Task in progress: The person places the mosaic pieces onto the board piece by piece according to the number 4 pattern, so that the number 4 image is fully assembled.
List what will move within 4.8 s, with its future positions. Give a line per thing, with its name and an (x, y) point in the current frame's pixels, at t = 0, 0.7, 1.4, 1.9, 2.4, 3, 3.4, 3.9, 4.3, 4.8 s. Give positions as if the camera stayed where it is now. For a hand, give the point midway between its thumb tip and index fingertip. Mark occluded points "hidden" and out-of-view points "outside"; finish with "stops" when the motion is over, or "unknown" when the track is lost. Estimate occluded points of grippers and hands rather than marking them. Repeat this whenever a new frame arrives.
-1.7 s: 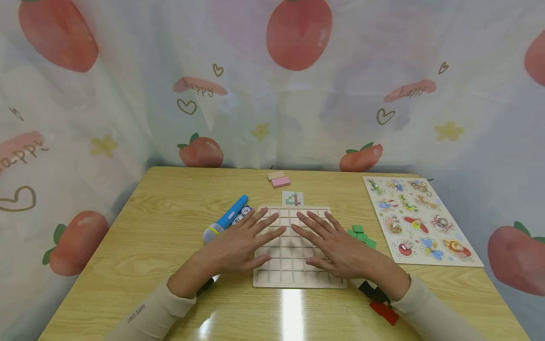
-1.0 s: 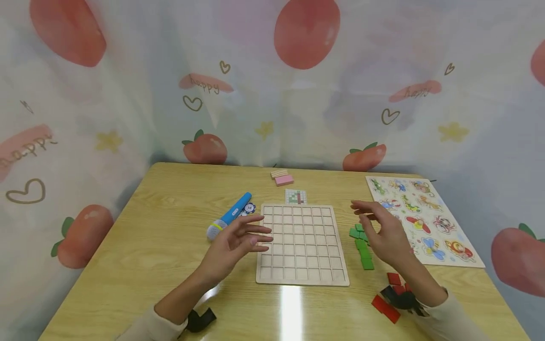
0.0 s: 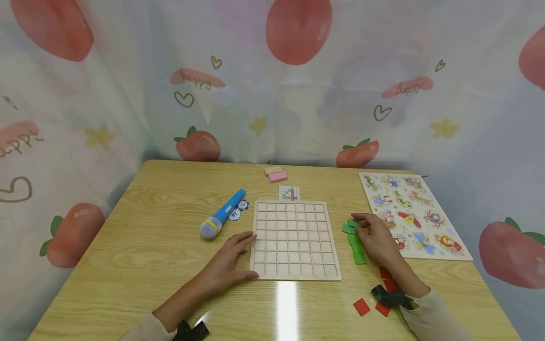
dark green square tile: (352, 224) (351, 223) (302, 209) stops
dark green square tile: (347, 229) (347, 229) (347, 229) (347, 229) (347, 229) (347, 229) (347, 228) (343, 227) (330, 223) (296, 215)
right hand: (357, 221) (354, 223) (304, 209) (300, 206) (309, 199) (346, 227) (348, 229) (344, 229) (332, 226) (297, 218)

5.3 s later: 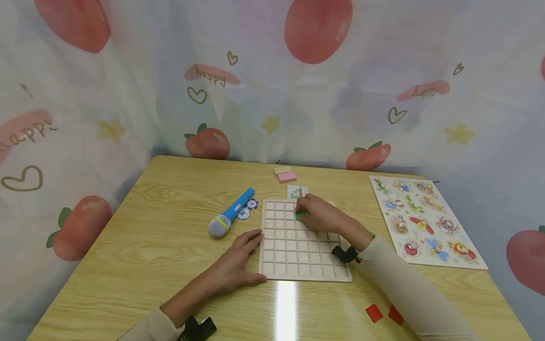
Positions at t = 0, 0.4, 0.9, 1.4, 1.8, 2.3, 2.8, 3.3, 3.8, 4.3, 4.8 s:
light green square tile: (372, 264) (372, 264) (372, 264) (372, 264) (372, 264) (373, 263) (371, 265) (345, 248) (301, 224) (290, 222) (291, 222)
right hand: (300, 218) (300, 217) (305, 209) (376, 232) (377, 264) (376, 266) (374, 270) (347, 254) (303, 229) (293, 227) (297, 225)

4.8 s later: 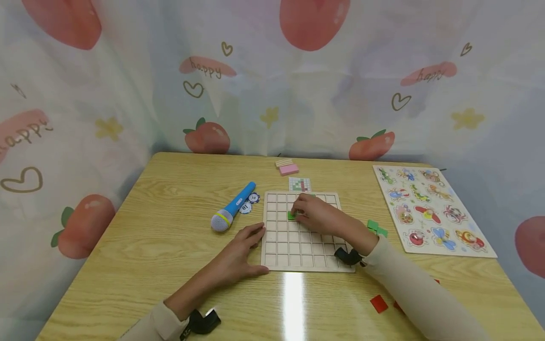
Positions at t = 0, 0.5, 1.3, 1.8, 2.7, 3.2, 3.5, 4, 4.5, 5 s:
light green square tile: (373, 243) (373, 243) (373, 242) (370, 249) (328, 234) (284, 226) stops
right hand: (297, 218) (370, 224) (377, 246) (377, 252) (331, 239) (286, 230) (284, 230) (308, 225) (394, 227) (389, 232)

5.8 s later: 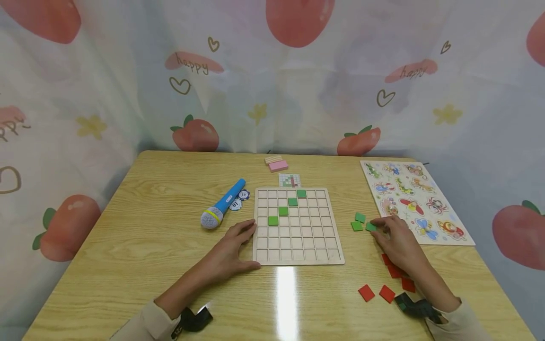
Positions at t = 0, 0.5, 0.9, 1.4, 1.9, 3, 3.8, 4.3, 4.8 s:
dark green square tile: (371, 227) (357, 228) (303, 231) (272, 231) stops
light green square tile: (357, 225) (357, 225) (357, 225) (357, 225) (357, 225) (357, 225) (357, 228) (355, 228) (318, 229)
right hand: (375, 231) (355, 232) (307, 235) (276, 238) (277, 233) (363, 226) (362, 230) (360, 230) (322, 234)

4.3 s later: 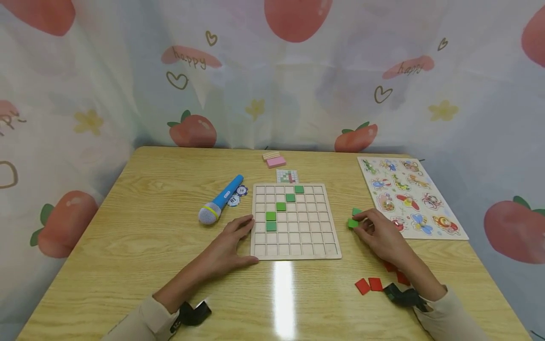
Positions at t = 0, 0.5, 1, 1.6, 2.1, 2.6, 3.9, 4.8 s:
light green square tile: (353, 224) (315, 224) (281, 226) stops
dark green square tile: (357, 212) (357, 212) (357, 212) (357, 212) (357, 212) (357, 212) (297, 226) (293, 226)
right hand: (357, 226) (320, 229) (287, 233) (295, 229) (364, 209) (363, 212) (301, 229) (354, 223)

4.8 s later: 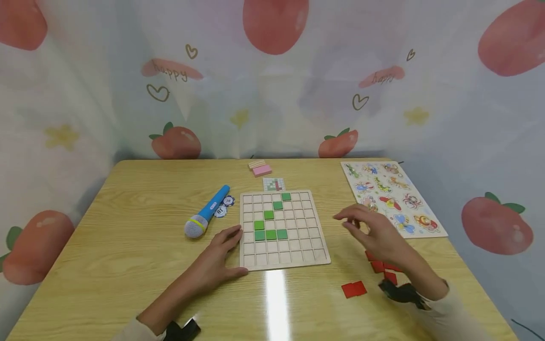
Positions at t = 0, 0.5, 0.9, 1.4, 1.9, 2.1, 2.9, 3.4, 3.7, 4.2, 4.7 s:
red square tile: (399, 265) (399, 265) (399, 265) (399, 264) (377, 236) (346, 220) (287, 203) stops
right hand: (340, 226) (398, 250) (404, 263) (402, 267) (382, 242) (352, 225) (290, 208) (299, 203) (342, 219) (367, 265) (362, 286)

